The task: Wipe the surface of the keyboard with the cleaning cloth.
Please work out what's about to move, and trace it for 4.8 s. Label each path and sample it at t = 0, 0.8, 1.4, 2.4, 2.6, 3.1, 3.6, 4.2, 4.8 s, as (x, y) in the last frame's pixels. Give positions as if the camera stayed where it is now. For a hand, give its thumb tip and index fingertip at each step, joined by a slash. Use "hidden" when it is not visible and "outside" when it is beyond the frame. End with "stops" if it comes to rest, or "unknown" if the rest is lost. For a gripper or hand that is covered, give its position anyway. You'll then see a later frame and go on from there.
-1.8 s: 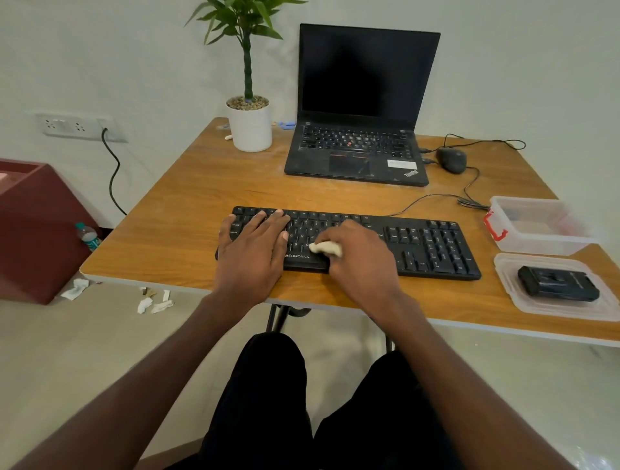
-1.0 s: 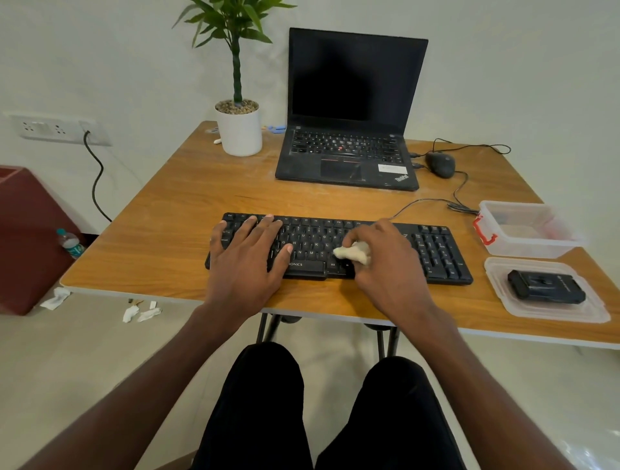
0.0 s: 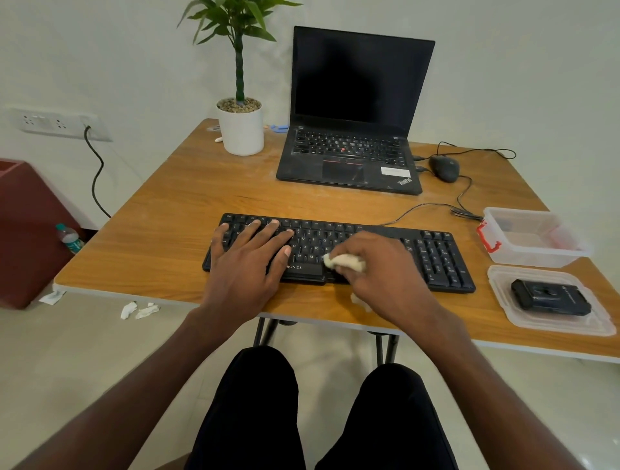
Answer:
beige cleaning cloth: (346, 262) (332, 272) (360, 263) (338, 258) (344, 254) (394, 263) (352, 285) (392, 280) (399, 278)
left hand: (282, 247)/(286, 229) (282, 245)/(286, 230) (284, 246)/(286, 229) (306, 257)/(296, 227) (307, 257)/(299, 226) (312, 261)/(312, 240) (321, 272)/(322, 249) (336, 277)/(332, 249) (333, 280)/(330, 253)
right hand: (338, 270)/(331, 256) (326, 275)/(321, 267) (358, 255)/(346, 245) (355, 257)/(333, 251) (352, 258)/(332, 249) (392, 272)/(377, 252) (364, 294)/(342, 277) (391, 282)/(382, 265) (400, 281)/(391, 263)

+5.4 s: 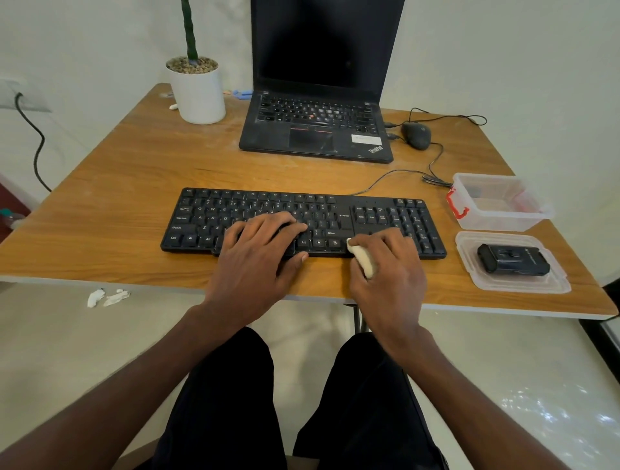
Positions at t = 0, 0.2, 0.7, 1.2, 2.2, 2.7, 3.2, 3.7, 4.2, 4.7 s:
beige cleaning cloth: (361, 257) (336, 267) (380, 247) (379, 248) (375, 246) (399, 253) (387, 261) (403, 246) (400, 252) (417, 251)
left hand: (298, 252)/(296, 225) (296, 253)/(296, 227) (290, 255)/(314, 228) (292, 252)/(314, 230) (292, 252)/(313, 230) (293, 251)/(313, 230) (292, 252)/(313, 229) (328, 254)/(335, 225) (335, 258)/(351, 233) (333, 259)/(351, 233)
right hand: (357, 255)/(355, 241) (335, 267)/(327, 253) (380, 248)/(372, 235) (382, 250)/(369, 239) (380, 255)/(363, 230) (391, 269)/(388, 240) (379, 265)/(380, 253) (409, 257)/(397, 237) (397, 257)/(393, 241) (411, 248)/(411, 239)

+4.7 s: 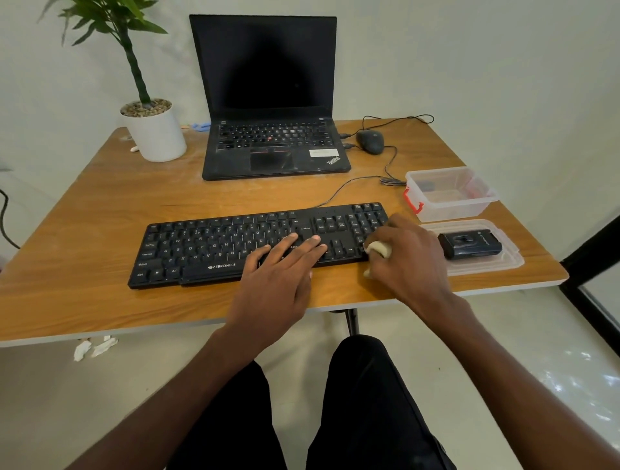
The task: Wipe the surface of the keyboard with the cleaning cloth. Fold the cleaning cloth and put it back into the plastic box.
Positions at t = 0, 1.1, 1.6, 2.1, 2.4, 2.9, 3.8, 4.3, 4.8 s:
beige cleaning cloth: (379, 250) (395, 243) (341, 250) (316, 236) (317, 247) (337, 245) (487, 236) stops
left hand: (303, 270)/(317, 244) (306, 270)/(320, 244) (298, 236)/(305, 225) (284, 213)/(285, 221) (300, 240)/(294, 216) (317, 253)/(319, 222) (439, 248)/(460, 224) (226, 239)/(214, 222) (199, 249)/(157, 239)
right hand: (373, 248)/(372, 240) (388, 240)/(392, 233) (339, 239)/(342, 226) (347, 227)/(341, 215) (345, 229)/(343, 212) (356, 244)/(355, 220) (538, 258)/(513, 233) (359, 229)/(365, 207) (361, 226)/(377, 214)

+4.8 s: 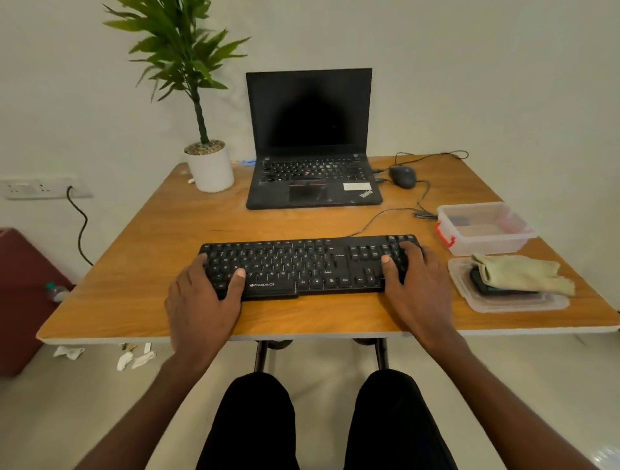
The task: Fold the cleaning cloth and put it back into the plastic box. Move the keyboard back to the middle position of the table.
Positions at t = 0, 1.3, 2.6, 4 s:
beige cleaning cloth: (520, 273) (520, 273) (517, 273) (494, 227)
black external keyboard: (312, 266) (311, 222) (304, 225) (304, 225)
left hand: (240, 270)/(204, 259) (261, 234)/(218, 217) (496, 260)/(475, 282) (482, 271)/(469, 273)
right hand: (390, 256)/(407, 246) (382, 215)/(405, 202) (552, 267)/(556, 280) (507, 290)/(513, 257)

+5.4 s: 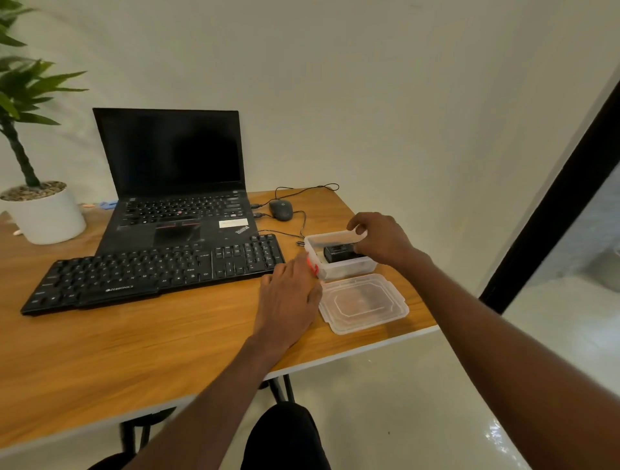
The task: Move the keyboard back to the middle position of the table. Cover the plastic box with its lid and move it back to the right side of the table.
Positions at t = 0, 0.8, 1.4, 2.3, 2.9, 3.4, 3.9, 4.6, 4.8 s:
clear plastic lid: (361, 302) (376, 284) (345, 243) (342, 246) (343, 247) (344, 247) (347, 247) stops
left hand: (317, 279)/(310, 260) (328, 284)/(329, 284) (315, 263)/(309, 248) (310, 242)/(315, 252) (308, 255)/(295, 243) (328, 263)/(308, 239) (338, 262)/(321, 249) stops
right hand: (361, 246)/(353, 229) (418, 259)/(415, 255) (389, 242)/(380, 234) (361, 253)/(360, 248) (361, 252)/(360, 248) (361, 254)/(360, 248) (366, 243)/(385, 236) (369, 240)/(381, 239) (370, 243)/(389, 236)

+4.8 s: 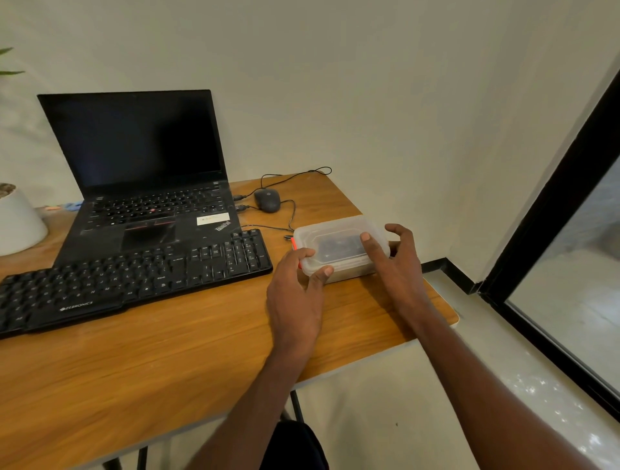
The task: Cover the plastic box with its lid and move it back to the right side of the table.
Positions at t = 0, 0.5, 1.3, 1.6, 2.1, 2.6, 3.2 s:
clear plastic box with red latches: (341, 258) (340, 261) (342, 264) (342, 263) (341, 262) (341, 261) (333, 207)
clear plastic lid: (341, 242) (339, 246) (340, 247) (342, 247) (341, 246) (341, 246) (332, 195)
small black rectangular device: (341, 248) (341, 248) (341, 248) (341, 248) (341, 248) (341, 248) (329, 195)
left hand: (327, 265)/(311, 249) (332, 263)/(298, 244) (334, 262)/(303, 246) (327, 259)/(304, 248) (328, 259)/(306, 252) (328, 259)/(307, 251) (318, 204)/(306, 190)
right hand: (366, 236)/(388, 225) (371, 240)/(387, 231) (376, 240)/(392, 230) (392, 241)/(390, 230) (389, 237)/(382, 242) (390, 236)/(389, 234) (360, 189)/(367, 184)

